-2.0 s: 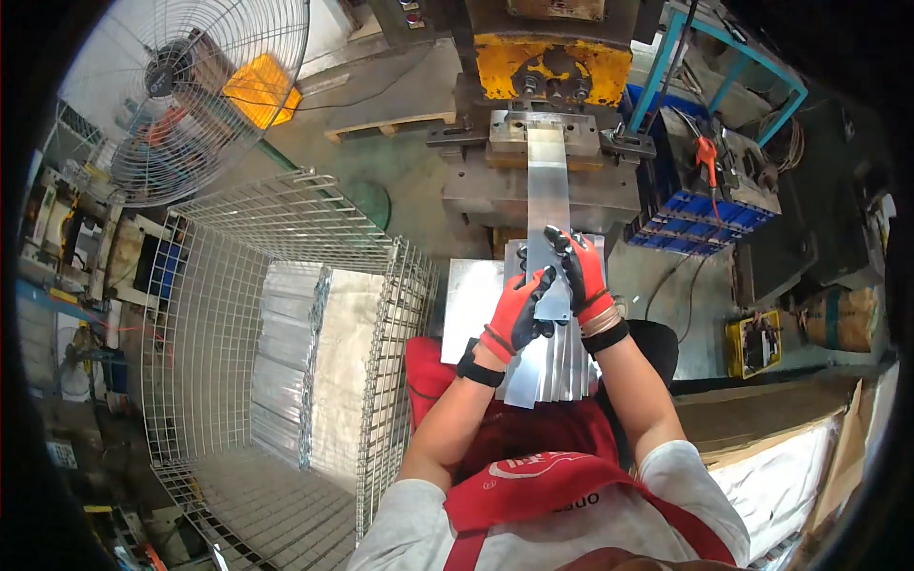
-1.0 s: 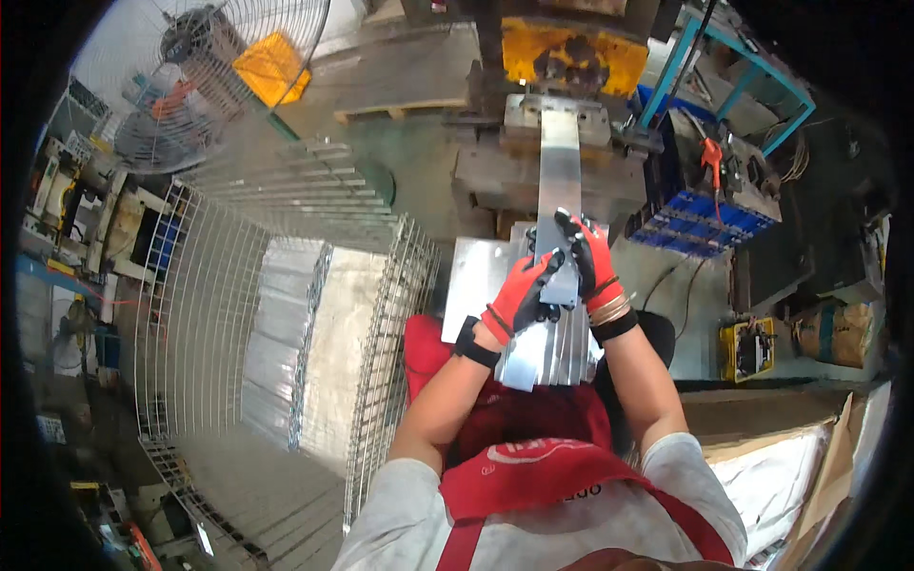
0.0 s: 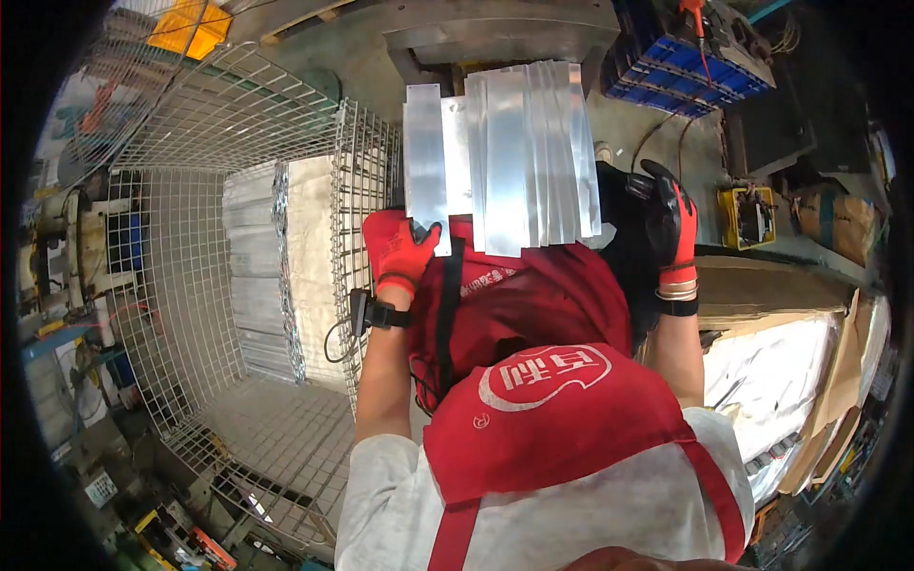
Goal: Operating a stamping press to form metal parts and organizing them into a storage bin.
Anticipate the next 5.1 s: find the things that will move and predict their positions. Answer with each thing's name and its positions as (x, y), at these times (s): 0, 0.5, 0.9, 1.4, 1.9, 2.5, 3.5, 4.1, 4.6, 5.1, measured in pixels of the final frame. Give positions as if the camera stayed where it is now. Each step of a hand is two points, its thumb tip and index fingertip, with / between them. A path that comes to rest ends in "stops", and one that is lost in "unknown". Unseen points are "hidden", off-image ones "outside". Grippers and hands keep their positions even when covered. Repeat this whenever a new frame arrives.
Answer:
flat silver metal strip: (506, 166) (506, 166) (502, 160) (493, 160) (508, 119) (512, 58) (516, 37) (507, 45) (510, 49) (514, 52)
left hand: (436, 231)/(414, 229) (490, 242)/(454, 204) (513, 266)/(501, 218) (494, 255)/(480, 222) (518, 283)/(506, 225) (515, 133)/(532, 138) (505, 92)/(503, 89) (503, 95)/(516, 112) stops
right hand: (654, 193)/(650, 168) (657, 194)/(655, 167) (667, 200)/(665, 171) (563, 180)/(537, 176) (525, 164)/(521, 149) (543, 74)/(534, 68) (531, 57)/(510, 52) (528, 64)/(513, 71) (529, 70)/(515, 76) (531, 57)/(523, 68)

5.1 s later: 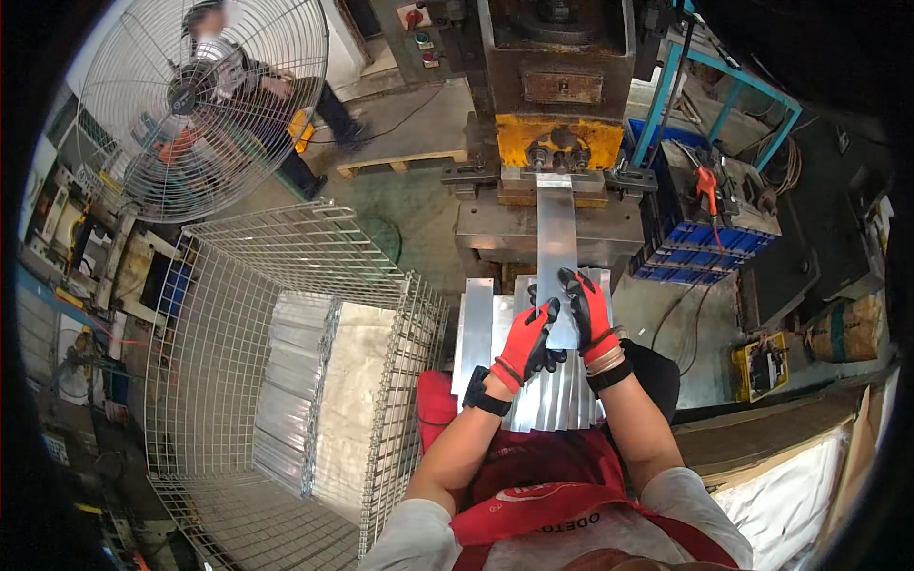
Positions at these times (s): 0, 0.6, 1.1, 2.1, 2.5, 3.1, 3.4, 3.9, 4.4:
flat silver metal strip: (557, 258) (555, 253) (557, 310) (561, 264) (558, 261) stops
left hand: (548, 302)/(557, 320) (544, 297)/(558, 302) (525, 377)/(520, 370) (559, 340)/(565, 323) (551, 313)/(566, 328) (556, 304)/(561, 320) stops
right hand: (570, 273)/(562, 281) (572, 272)/(559, 276) (578, 321)/(605, 270) (569, 243)/(559, 243) (568, 268)/(556, 256) (565, 259)/(553, 260) stops

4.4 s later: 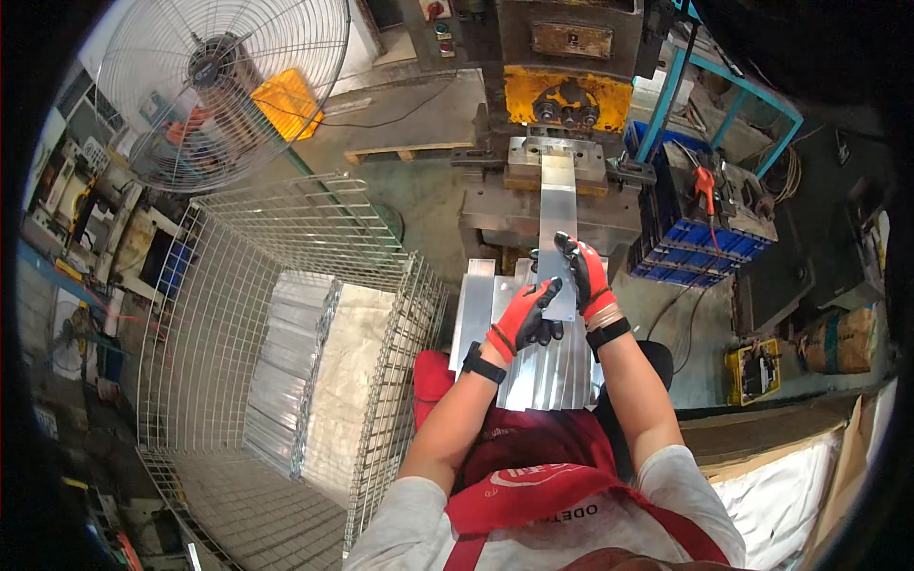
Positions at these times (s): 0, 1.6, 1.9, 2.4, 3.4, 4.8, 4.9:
flat silver metal strip: (557, 234) (560, 333) (476, 325) stops
flat silver metal strip: hidden hidden hidden hidden (527, 325) (562, 257) (559, 255)
left hand: (554, 281)/(564, 298) (541, 416)/(548, 403) (492, 384)/(450, 366) (516, 384)/(481, 358) (529, 394)/(523, 370) (516, 326)/(555, 335) (521, 317)/(556, 322)
right hand: (565, 240)/(557, 242) (563, 348)/(541, 327) (593, 351)/(574, 340) (624, 359)/(608, 348) (583, 366)/(569, 357) (586, 260)/(578, 252) (580, 249)/(574, 244)

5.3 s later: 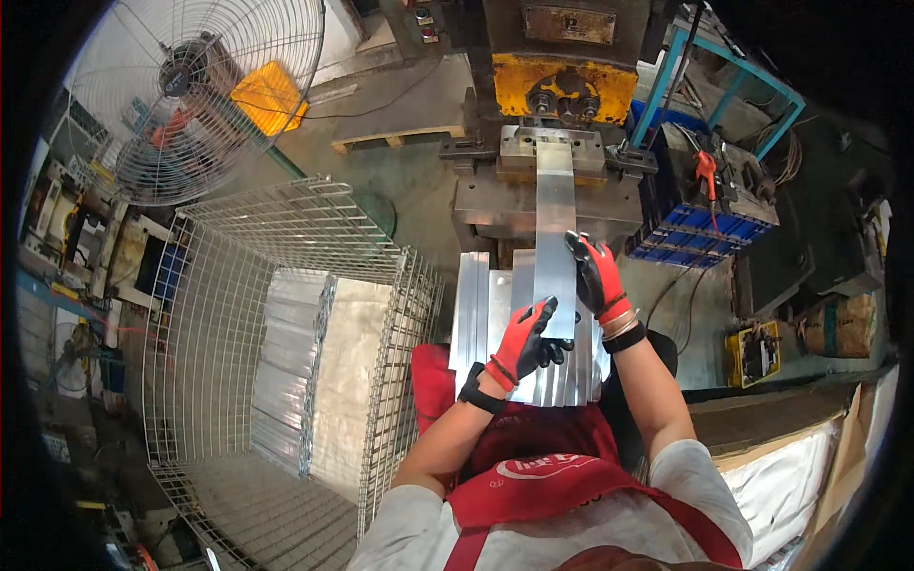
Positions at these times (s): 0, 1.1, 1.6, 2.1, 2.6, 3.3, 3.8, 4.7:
flat silver metal strip: (556, 238) (556, 235) (557, 232) (559, 231) (578, 239) (585, 292) (561, 252) (557, 234)
left hand: (548, 302)/(566, 310) (551, 289)/(564, 297) (552, 283)/(567, 294) (555, 284)/(569, 297) (566, 315)/(564, 300) (516, 338)/(481, 295) (545, 329)/(560, 308) (555, 287)/(563, 295)
right hand: (575, 244)/(564, 240) (563, 246)/(554, 243) (561, 242)/(558, 255) (564, 241)/(563, 255) (605, 236)/(602, 217) (599, 310)/(593, 303) (571, 221)/(559, 219) (564, 226)/(559, 234)

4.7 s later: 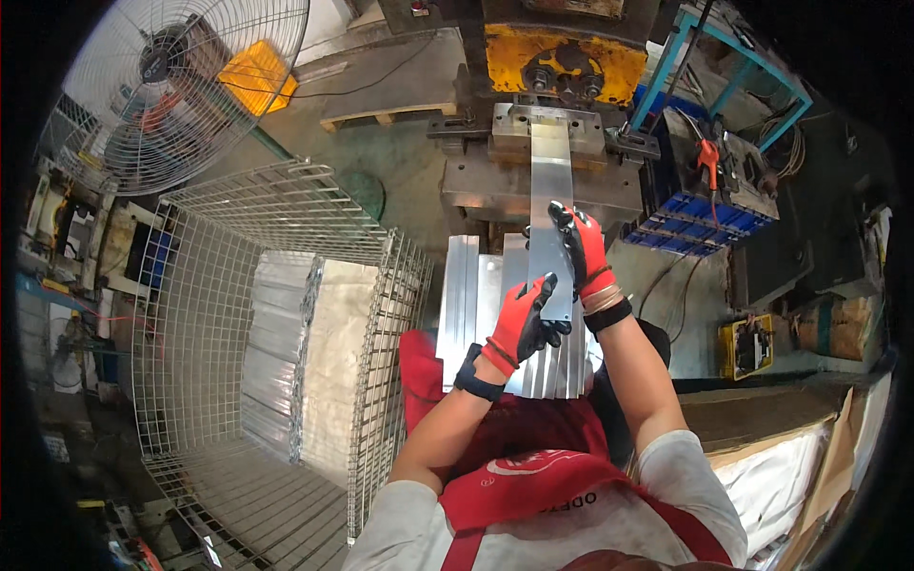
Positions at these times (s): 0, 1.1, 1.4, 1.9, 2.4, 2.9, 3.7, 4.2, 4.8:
flat silver metal strip: (551, 218) (549, 218) (550, 219) (575, 219) (531, 296) (467, 304) stops
flat silver metal strip: hidden hidden hidden hidden hidden hidden (514, 310) (513, 313) (539, 292)
left hand: (549, 276)/(557, 285) (550, 275)/(556, 283) (549, 275)/(556, 280) (555, 303)/(563, 315) (546, 389)/(500, 340) (507, 389)/(470, 349) (517, 368)/(503, 334) (508, 384)/(518, 355) (510, 380)/(490, 347)
right hand: (559, 211)/(553, 218) (557, 211)/(550, 212) (557, 207)/(551, 214) (584, 230)/(572, 216) (532, 361)/(532, 321) (548, 343)/(535, 322) (587, 351)/(574, 336) (590, 349)/(573, 340) (554, 328)/(552, 322)

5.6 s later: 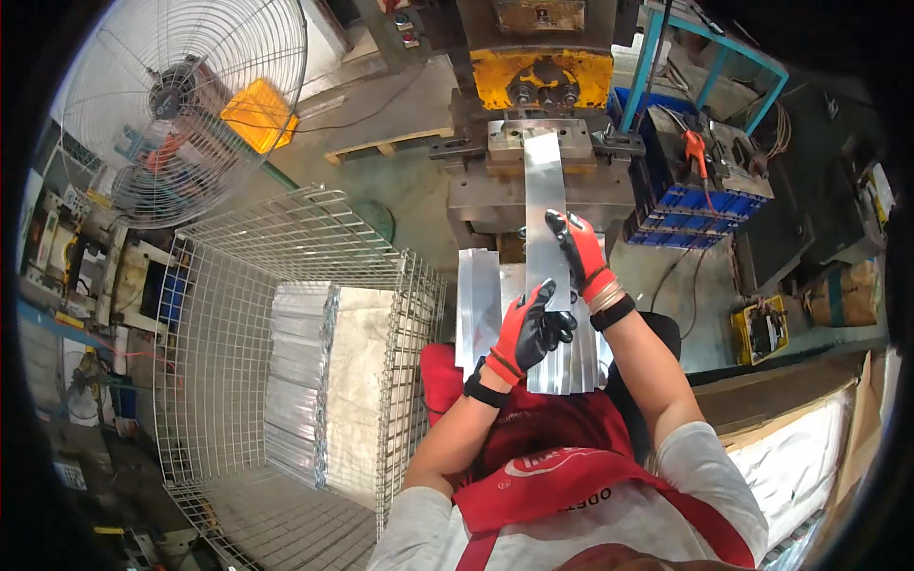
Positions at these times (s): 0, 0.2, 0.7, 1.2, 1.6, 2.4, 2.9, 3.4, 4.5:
flat silver metal strip: (547, 226) (548, 223) (547, 221) (550, 221) (549, 218) (549, 220) (547, 218) (563, 302) (550, 217)
left hand: (543, 289)/(557, 294) (539, 273)/(568, 287) (544, 263)/(564, 276) (545, 267)/(570, 282) (544, 264)/(572, 283) (546, 266)/(567, 277) (543, 272)/(565, 284) (491, 361)/(490, 346) (545, 267)/(568, 278)
right hand: (553, 214)/(551, 227) (559, 214)/(550, 218) (557, 214)/(552, 221) (562, 217)/(553, 216) (559, 214)/(553, 220) (562, 217)/(552, 216) (558, 218)/(556, 227) (566, 317)/(554, 283) (556, 199)/(548, 200)

